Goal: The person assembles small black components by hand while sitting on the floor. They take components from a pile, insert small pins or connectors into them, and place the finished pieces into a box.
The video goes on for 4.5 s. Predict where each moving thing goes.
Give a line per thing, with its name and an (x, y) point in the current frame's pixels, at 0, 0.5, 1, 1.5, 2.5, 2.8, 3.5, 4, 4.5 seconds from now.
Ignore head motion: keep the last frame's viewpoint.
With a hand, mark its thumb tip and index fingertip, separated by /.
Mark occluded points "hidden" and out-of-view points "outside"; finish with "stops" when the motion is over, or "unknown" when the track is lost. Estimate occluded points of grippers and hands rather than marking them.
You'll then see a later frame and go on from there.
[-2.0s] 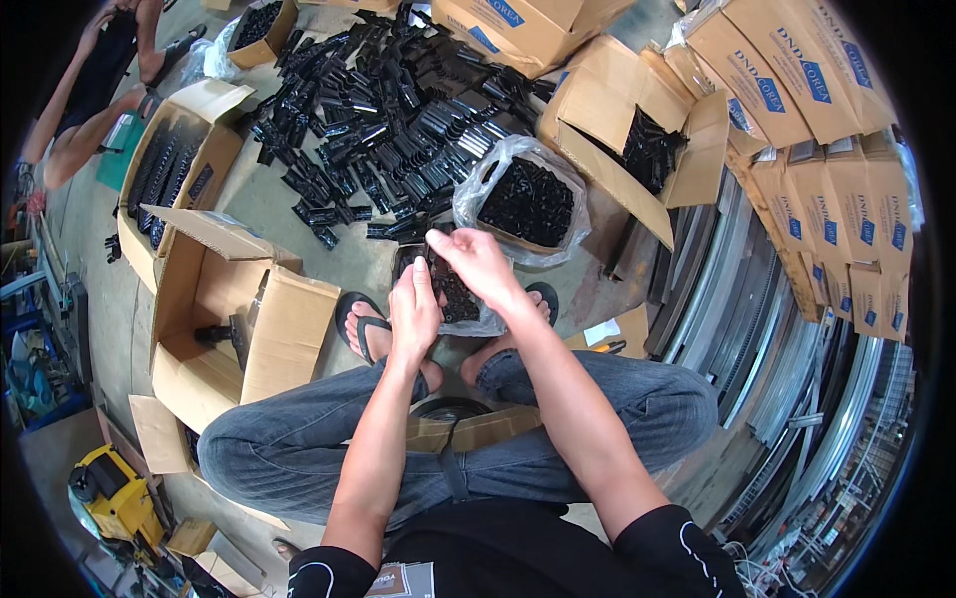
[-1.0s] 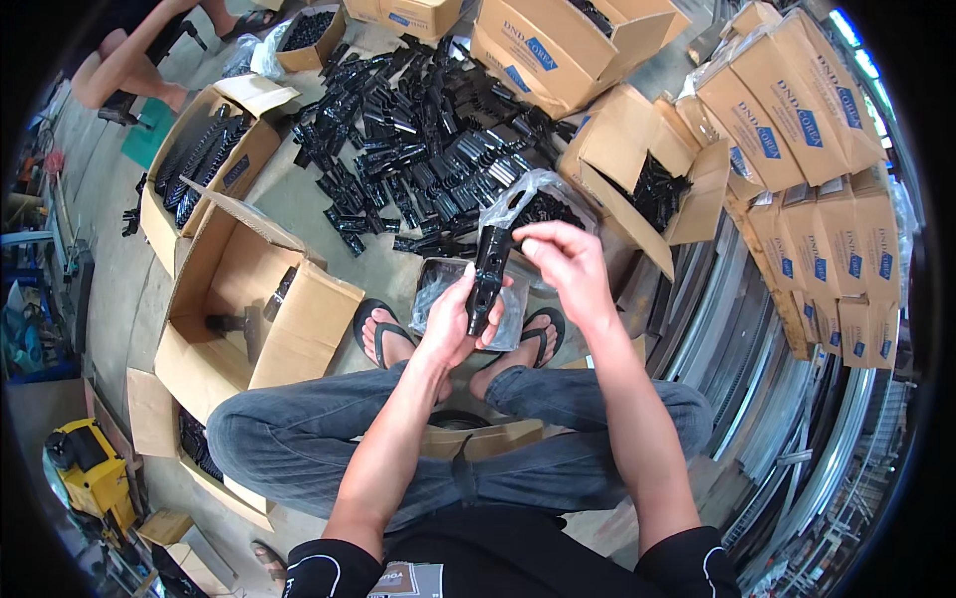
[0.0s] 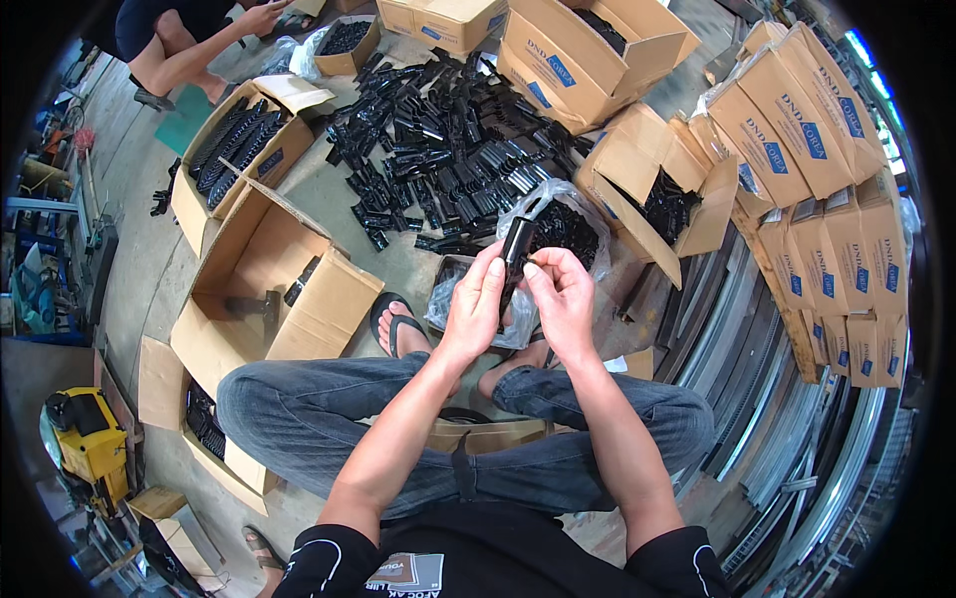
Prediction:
black metal pipe joint: (514, 262) (511, 259) (508, 259) (512, 253) (513, 275) (501, 286) (457, 305) (449, 295) (456, 297)
small black bolt: (530, 262) (524, 262) (520, 263) hidden hidden hidden hidden hidden (470, 298)
left hand: (497, 263)/(509, 245) (492, 258)/(508, 241) (490, 256)/(509, 243) (500, 261)/(504, 242) (500, 257)/(518, 257) (487, 254)/(515, 263) (439, 279)/(471, 303) (433, 276)/(461, 291) (437, 273)/(467, 292)
right hand: (527, 267)/(531, 260) (520, 269)/(524, 261) (517, 272)/(524, 265) (522, 266)/(525, 267) (517, 264)/(526, 262) (534, 258)/(532, 259) (538, 271)/(531, 257) (500, 286)/(484, 275) (474, 304)/(477, 296)

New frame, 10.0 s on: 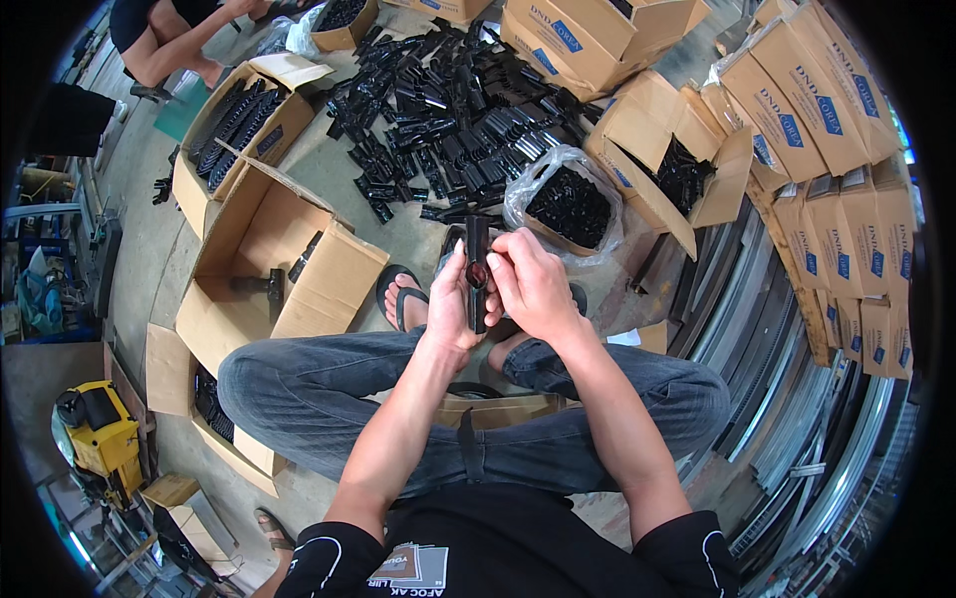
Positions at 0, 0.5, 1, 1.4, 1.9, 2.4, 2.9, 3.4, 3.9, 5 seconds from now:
black metal pipe joint: (476, 274) (475, 274) (473, 276) (473, 275) (472, 277) (466, 275) (461, 261) (463, 252) (436, 247) (456, 253)
small black bolt: hidden hidden hidden hidden hidden hidden hidden hidden (499, 273) (490, 291)
left hand: (454, 242)/(490, 262) (452, 243)/(493, 260) (451, 244)/(489, 264) (454, 244)/(490, 265) (456, 244)/(486, 269) (448, 242)/(485, 265) (449, 243)/(468, 257) (459, 241)/(472, 239) (417, 232)/(441, 222) (415, 236)/(461, 228)
right hand: (497, 257)/(500, 253) (495, 257)/(499, 251) (491, 264)/(496, 254) (490, 263)/(495, 252) (486, 267)/(496, 255) (500, 245)/(508, 247) (563, 227)/(571, 227) (569, 225)/(574, 228) (502, 273)/(496, 268) (466, 303)/(485, 287)

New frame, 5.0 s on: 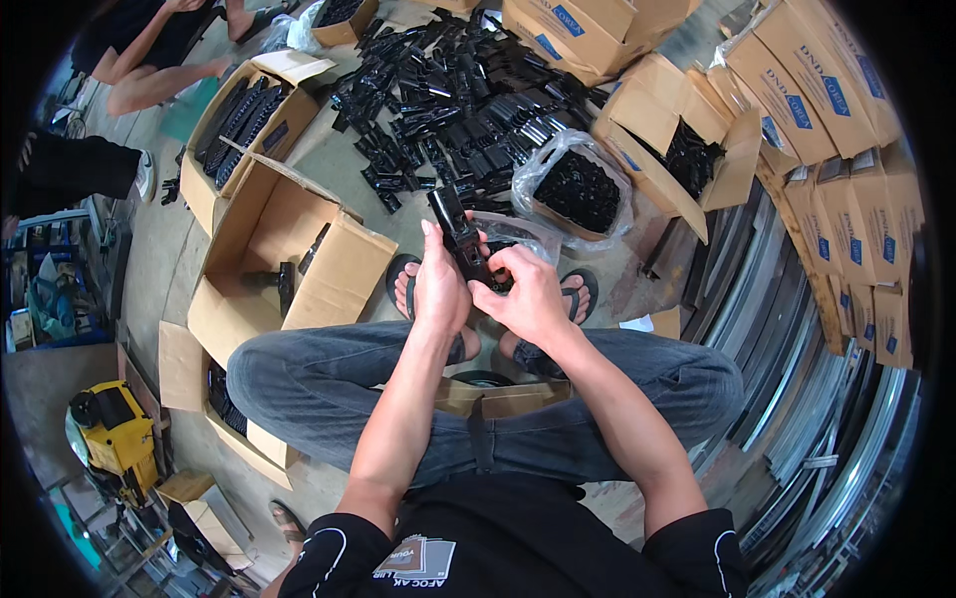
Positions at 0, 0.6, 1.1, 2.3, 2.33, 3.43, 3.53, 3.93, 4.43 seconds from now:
black metal pipe joint: (463, 239) (458, 243) (445, 245) (460, 242) (460, 242) (471, 237) (469, 237) (461, 243) (448, 242)
small black bolt: (499, 277) (492, 279) (476, 272) hidden hidden hidden hidden hidden hidden
left hand: (421, 223)/(468, 214) (420, 227)/(467, 221) (406, 231)/(457, 228) (422, 235)/(472, 231) (422, 235)/(473, 231) (482, 253)/(483, 226) (475, 249)/(481, 223) (441, 236)/(476, 212) (427, 250)/(474, 201)
right hand: (475, 289)/(493, 273) (477, 288)/(488, 270) (485, 281)/(485, 267) (479, 281)/(475, 267) (479, 280)/(476, 266) (488, 269)/(495, 264) (493, 266)/(497, 261) (536, 251)/(526, 242) (530, 230)/(517, 241)

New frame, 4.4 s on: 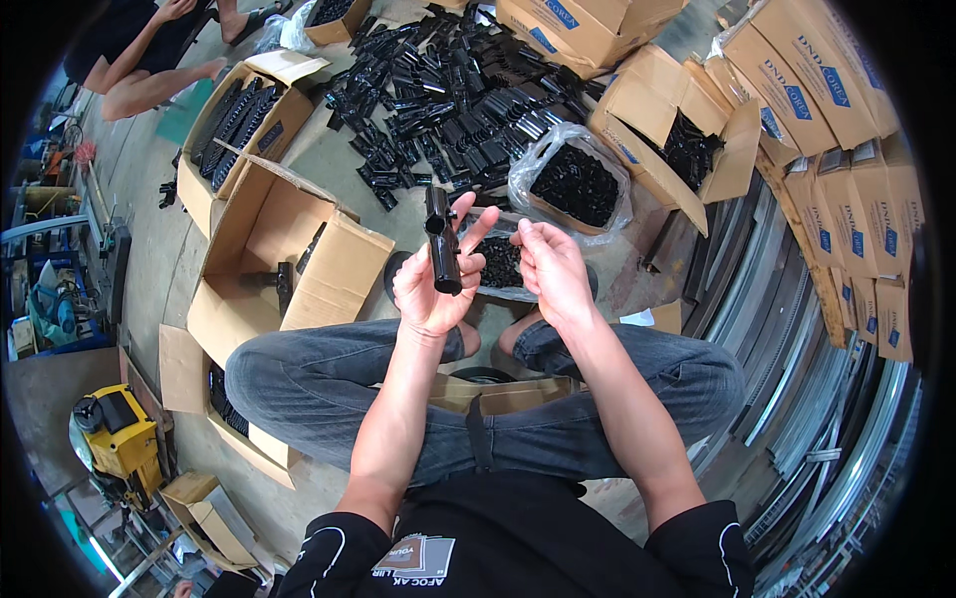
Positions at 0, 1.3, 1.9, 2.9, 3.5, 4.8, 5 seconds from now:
black metal pipe joint: (442, 239) (468, 250) (471, 249) (464, 248) stops
left hand: (420, 248)/(468, 198) (450, 265)/(487, 200) (455, 263)/(487, 202) (452, 263)/(480, 197) stops
right hand: (525, 226)/(513, 237) (503, 269)/(488, 257) (509, 266)/(500, 255) (498, 267)/(487, 254) (496, 264)/(485, 253) (495, 261)/(487, 265) (493, 259)/(481, 271)

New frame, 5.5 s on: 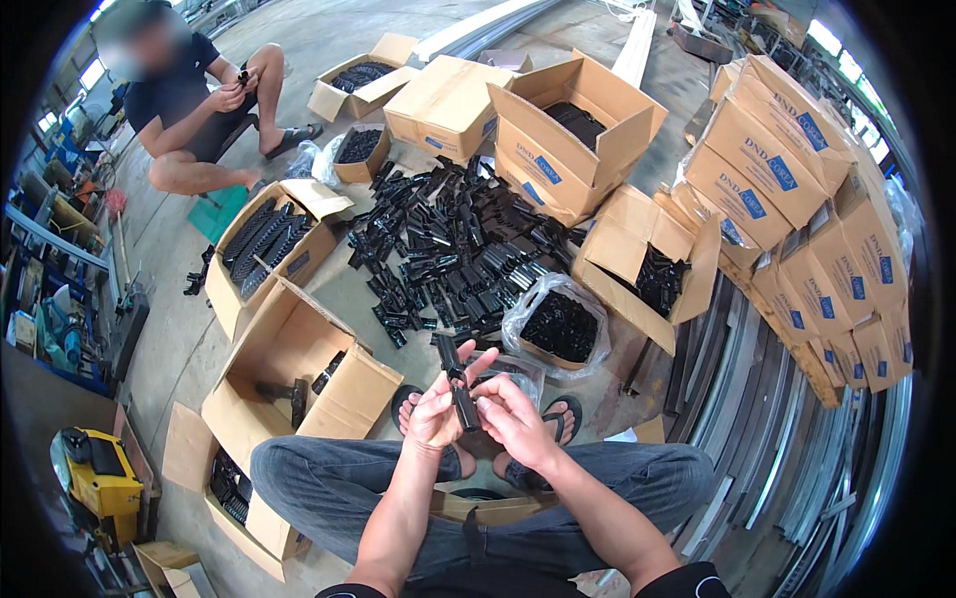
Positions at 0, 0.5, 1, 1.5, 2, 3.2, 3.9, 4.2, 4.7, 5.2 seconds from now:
black metal pipe joint: (457, 383) (461, 383) (462, 380) (461, 380) (463, 378) (460, 382) (450, 382) (449, 384) (448, 373) (281, 366)
left hand: (449, 394)/(470, 344) (452, 393)/(474, 343) (452, 391)/(473, 344) (454, 392)/(475, 343) (452, 390)/(476, 345) (451, 392)/(473, 343) (436, 393)/(470, 344) (430, 395)/(474, 350) (436, 375)/(449, 339) (294, 347)/(290, 355)
right hand: (486, 393)/(474, 396) (480, 398)/(470, 398) (487, 391)/(476, 396) (487, 393)/(475, 395) (490, 387)/(474, 397) (498, 387)/(474, 402) (476, 407)/(468, 399) (472, 416)/(466, 405) (489, 395)/(487, 389) (502, 380)/(504, 384)

